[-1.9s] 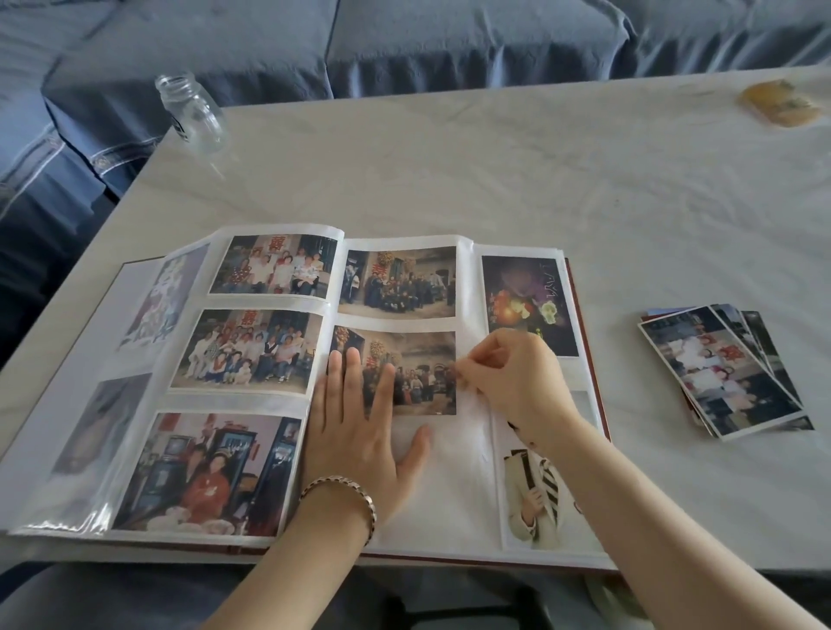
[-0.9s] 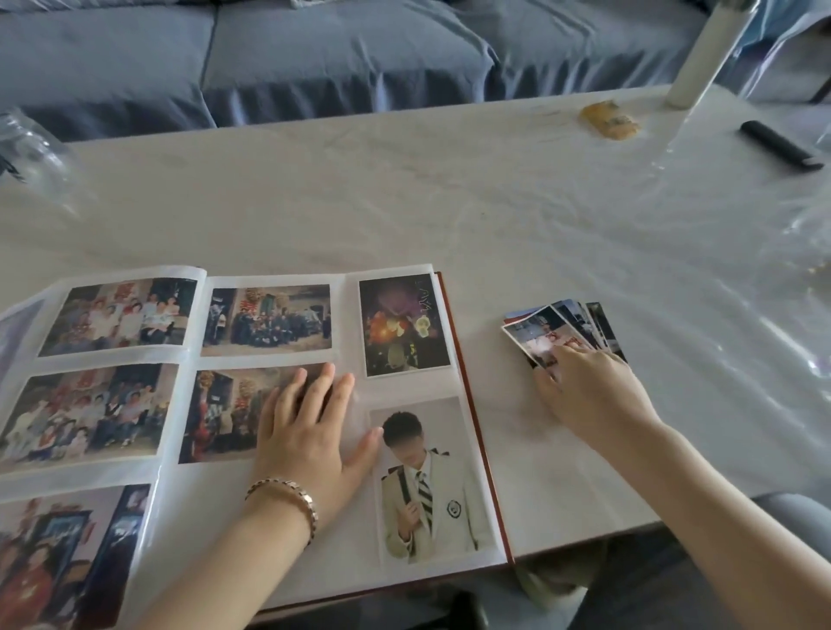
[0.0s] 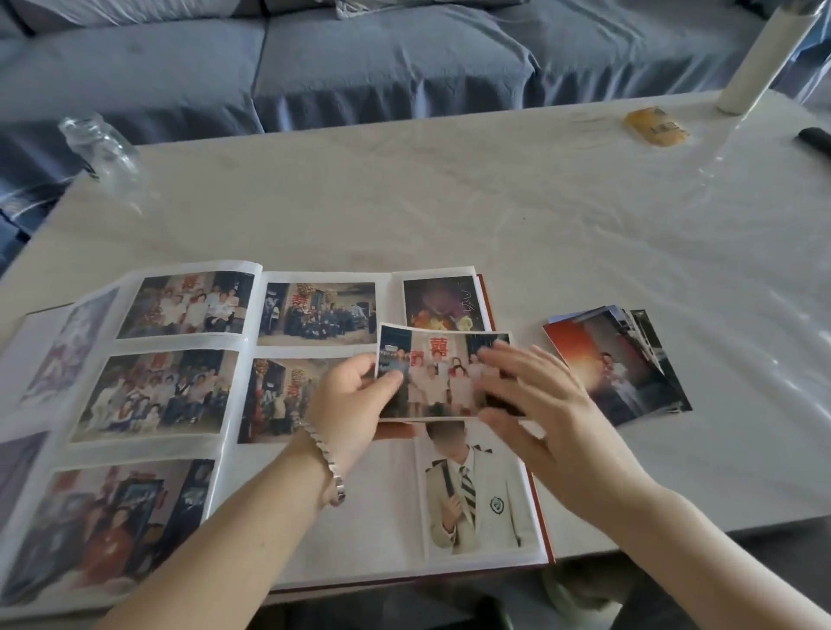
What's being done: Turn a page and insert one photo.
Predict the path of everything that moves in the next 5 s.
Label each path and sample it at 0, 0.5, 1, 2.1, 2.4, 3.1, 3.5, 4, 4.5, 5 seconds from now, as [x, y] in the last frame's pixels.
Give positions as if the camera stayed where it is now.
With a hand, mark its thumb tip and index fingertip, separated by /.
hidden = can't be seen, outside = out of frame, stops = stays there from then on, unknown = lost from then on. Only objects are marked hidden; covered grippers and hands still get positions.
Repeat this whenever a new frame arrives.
family photo with red wedding sign: [443, 373] [466, 418] [478, 428] [400, 507] [368, 510] [334, 511] [324, 511] [321, 509] [312, 518] [312, 518]
left hand: [401, 369]/[412, 365] [330, 392]/[341, 354] [329, 417]/[335, 357] [288, 376]/[313, 349] [290, 376]/[313, 348] [291, 374]/[313, 348] [290, 375]/[312, 348] [290, 375]/[312, 348] [290, 375]/[312, 348] [372, 381]/[373, 359]
right hand: [473, 411]/[460, 375] [494, 406]/[490, 388] [507, 435]/[490, 390] [450, 457]/[440, 452] [422, 454]/[420, 456] [364, 475]/[388, 439] [379, 468]/[389, 435] [379, 461]/[378, 458] [376, 463]/[389, 443] [497, 386]/[492, 378]

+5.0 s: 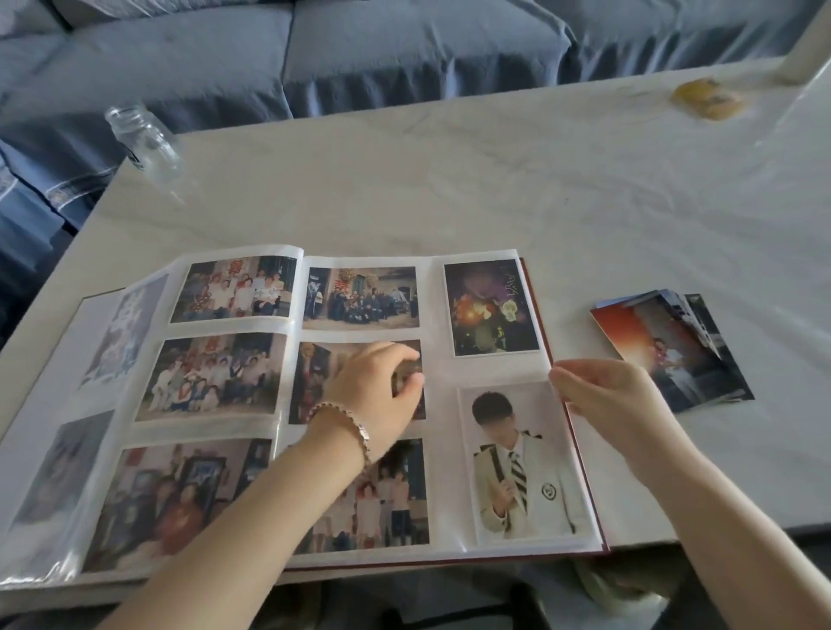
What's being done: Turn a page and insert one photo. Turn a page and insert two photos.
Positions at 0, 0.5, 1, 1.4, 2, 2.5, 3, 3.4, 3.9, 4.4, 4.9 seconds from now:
photo album: [286, 409] [289, 408] [290, 406] [304, 413] [296, 410] [270, 411] [270, 411] [277, 398] [279, 397] [283, 401] [276, 405]
left hand: [420, 364]/[420, 342] [533, 336]/[486, 323] [466, 343]/[452, 369] [287, 326]/[282, 317] [145, 354]/[137, 322] [227, 359]/[209, 327] [487, 364]/[462, 317] [532, 351]/[466, 308] [509, 369]/[468, 326] [477, 343]/[457, 342] [406, 349]/[427, 368]
right hand: [549, 371]/[542, 362] [537, 356]/[511, 331] [563, 367]/[542, 335] [422, 366]/[408, 329] [227, 435]/[210, 375] [251, 362]/[247, 318] [546, 375]/[541, 349] [552, 357]/[531, 350] [549, 374]/[537, 353] [479, 430]/[453, 366] [472, 375]/[462, 340]

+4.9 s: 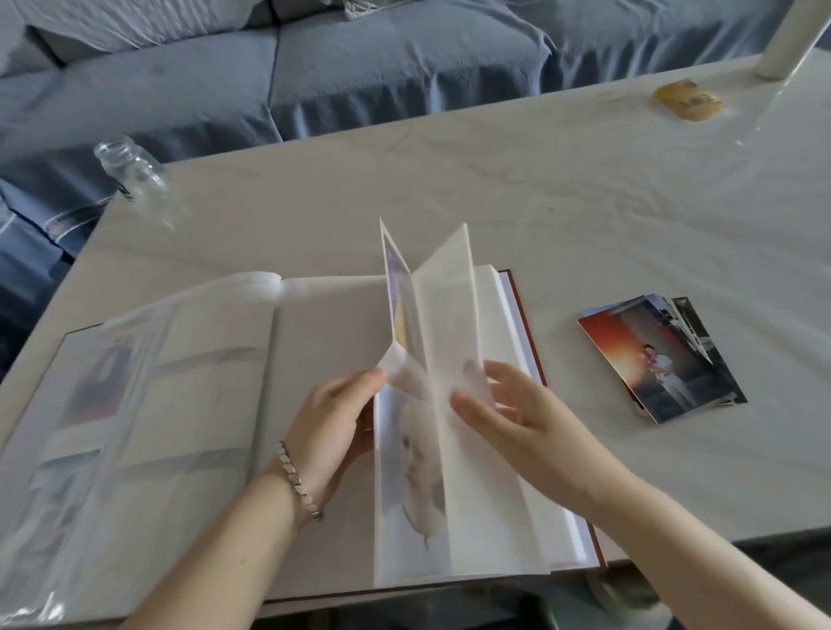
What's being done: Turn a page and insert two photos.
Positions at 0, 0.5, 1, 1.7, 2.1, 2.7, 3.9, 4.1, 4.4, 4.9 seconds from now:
photo with orange glow: [654, 359] [654, 359] [641, 349] [465, 346] [478, 373] [426, 343] [406, 331] [415, 326] [433, 326] [466, 321]
left hand: [388, 372]/[410, 390] [370, 433]/[414, 391] [390, 387]/[397, 336] [448, 354]/[454, 360] [449, 358]/[432, 370] [393, 331]/[388, 361] [367, 315]/[359, 331] [378, 311]/[368, 313] [395, 317]/[395, 296] [433, 328]/[425, 298]
right hand: [448, 400]/[443, 361] [549, 398]/[553, 360] [619, 364]/[637, 368] [466, 390]/[453, 375] [512, 362]/[517, 345] [513, 366]/[499, 355] [483, 401]/[478, 370] [481, 400]/[477, 365] [479, 401]/[475, 366] [512, 424]/[514, 364]

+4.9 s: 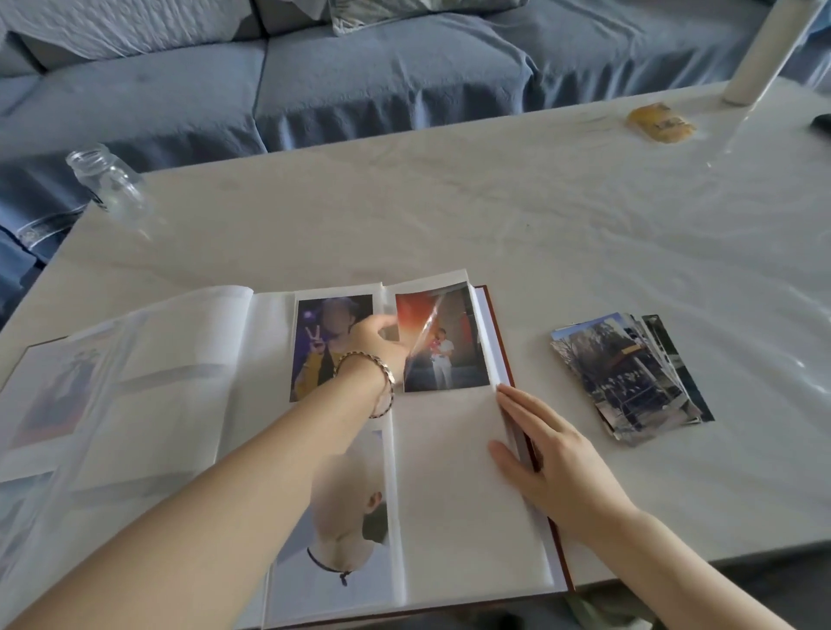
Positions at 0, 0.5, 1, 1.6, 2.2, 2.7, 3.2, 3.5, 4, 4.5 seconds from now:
outdoor group photo with bare trees: [622, 377] [622, 377] [622, 377] [612, 369] [438, 407] [359, 426] [344, 426] [365, 443] [373, 485] [390, 518]
left hand: [408, 345]/[401, 314] [405, 350]/[405, 324] [401, 344]/[398, 329] [405, 395]/[410, 360] [415, 399]/[425, 415] [330, 396]/[318, 358] [328, 414]/[342, 362] [352, 421]/[366, 372] [361, 441]/[340, 376] [364, 437]/[375, 420]
right hand: [484, 444]/[488, 383] [491, 446]/[490, 389] [513, 423]/[515, 384] [619, 385]/[627, 406] [430, 474]/[425, 462] [473, 453]/[477, 400] [468, 457]/[476, 400] [471, 461]/[477, 406] [473, 461]/[480, 406] [494, 445]/[487, 413]

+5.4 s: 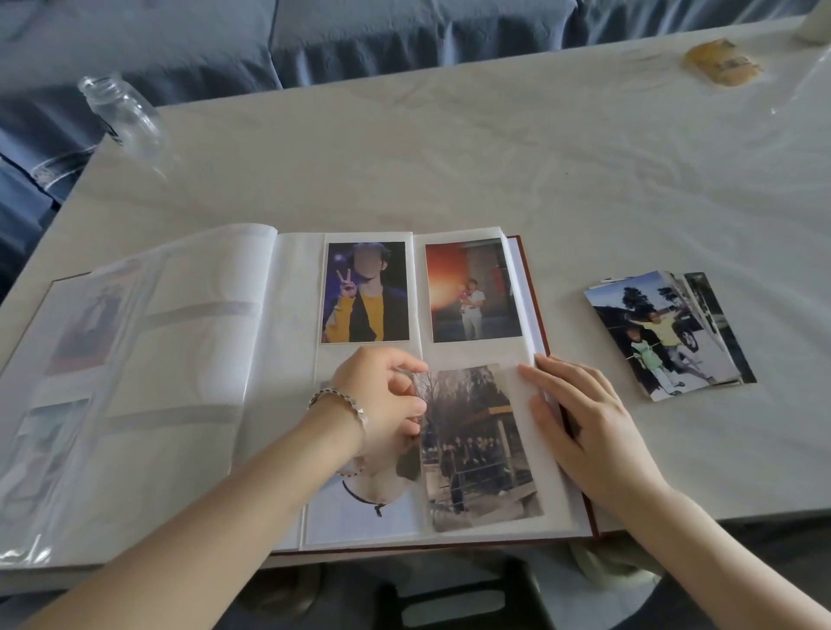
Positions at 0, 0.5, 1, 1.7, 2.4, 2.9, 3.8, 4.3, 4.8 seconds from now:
outdoor group photo with bare trees: [475, 447] [499, 449] [501, 449] [503, 444] hidden hidden hidden hidden hidden
photo of two children: [656, 334] [656, 334] [656, 334] [656, 334] [656, 334] [646, 331] [486, 360] [463, 260] [456, 245]
left hand: [425, 402]/[434, 367] [448, 397]/[435, 368] [469, 415]/[451, 376] [436, 411]/[446, 408] [364, 367]/[428, 318] [427, 347]/[427, 310] [428, 317]/[441, 302] [364, 357]/[336, 284] [371, 361]/[343, 328]
right hand: [533, 396]/[516, 362] [533, 393]/[515, 362] [537, 389]/[526, 355] [528, 367]/[521, 362] [521, 378]/[503, 344] [616, 351]/[627, 326] [509, 348]/[503, 373] [491, 277]/[482, 300] [487, 264]/[485, 300]

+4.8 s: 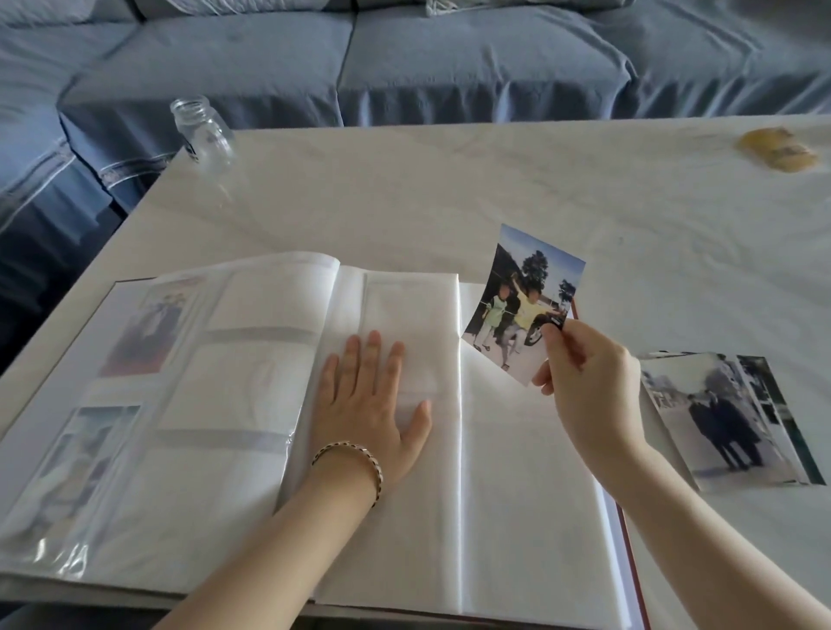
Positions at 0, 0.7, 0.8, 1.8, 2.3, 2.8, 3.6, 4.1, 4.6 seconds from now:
photo of two children: [525, 304] [530, 314] [523, 317] [522, 308] [506, 322] [482, 342] [411, 337] stops
left hand: [418, 405]/[389, 366] [416, 406]/[388, 366] [417, 408]/[390, 367] [412, 408]/[414, 377] [413, 409]/[412, 377] [414, 409]/[409, 367] [414, 406]/[374, 365] stops
right hand: [551, 325]/[546, 361] [554, 334]/[553, 370] [548, 335]/[545, 370] [549, 331]/[546, 369] [538, 339]/[533, 375] [509, 354]/[502, 379] [443, 333]/[445, 334] [439, 342]/[448, 346] [446, 344]/[442, 349]

